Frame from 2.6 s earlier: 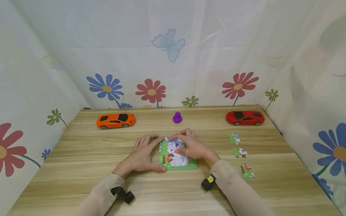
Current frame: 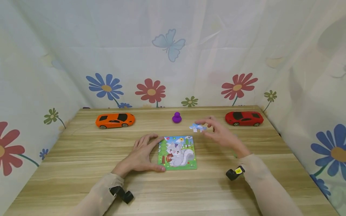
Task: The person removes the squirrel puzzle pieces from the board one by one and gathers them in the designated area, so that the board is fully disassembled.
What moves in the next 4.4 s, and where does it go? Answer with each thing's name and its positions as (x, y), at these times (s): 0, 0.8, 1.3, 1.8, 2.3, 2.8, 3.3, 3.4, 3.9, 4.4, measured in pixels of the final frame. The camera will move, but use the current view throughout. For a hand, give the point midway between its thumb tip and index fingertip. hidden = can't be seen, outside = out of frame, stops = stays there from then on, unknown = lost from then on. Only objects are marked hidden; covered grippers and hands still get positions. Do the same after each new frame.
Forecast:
blue sky puzzle piece with squirrel ear: (198, 128) (213, 125) (219, 128) (218, 134) (218, 138) stops
right hand: (194, 128) (210, 126) (216, 128) (214, 134) (214, 138) (213, 138) (213, 138) (213, 138) (213, 137) (206, 129)

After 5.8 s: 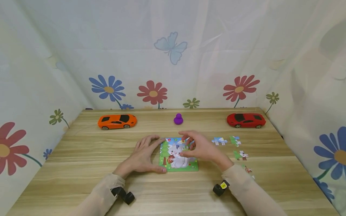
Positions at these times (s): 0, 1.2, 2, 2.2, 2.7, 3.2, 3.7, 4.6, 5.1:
squirrel face puzzle piece: (178, 152) (178, 152) (178, 152) (178, 152) (178, 152) (179, 149) (188, 137) (219, 128) (224, 139)
right hand: (176, 143) (174, 151) (175, 151) (175, 150) (176, 149) (176, 145) (184, 135) (214, 127) (220, 137)

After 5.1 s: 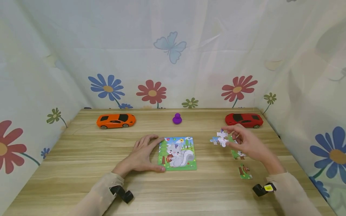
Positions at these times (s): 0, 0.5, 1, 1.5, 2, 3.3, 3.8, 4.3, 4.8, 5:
squirrel face puzzle piece: (222, 138) (222, 151) (221, 155) stops
right hand: (218, 136) (218, 148) (217, 151) (216, 152) (216, 151) (198, 134) (180, 139) (174, 150) (172, 156) (173, 158)

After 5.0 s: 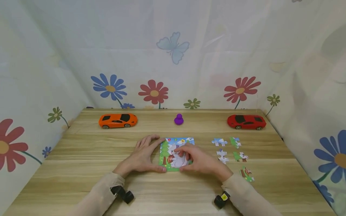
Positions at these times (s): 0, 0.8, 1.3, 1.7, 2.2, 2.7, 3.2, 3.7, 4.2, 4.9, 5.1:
white squirrel body puzzle piece: (178, 162) (179, 162) (179, 162) (179, 162) (182, 155) (198, 139) (215, 134) (225, 141) (227, 155) (229, 174) (229, 175)
right hand: (174, 159) (172, 162) (172, 162) (172, 161) (176, 154) (192, 139) (208, 134) (218, 139) (220, 152) (221, 171) (221, 173)

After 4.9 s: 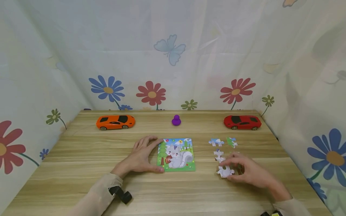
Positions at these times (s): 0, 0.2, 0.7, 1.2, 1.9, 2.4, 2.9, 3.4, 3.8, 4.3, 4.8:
right hand: (218, 170) (218, 172) (218, 172) (218, 172) (218, 168) (208, 147) (189, 133) (180, 133) (178, 141) (178, 146) (178, 148)

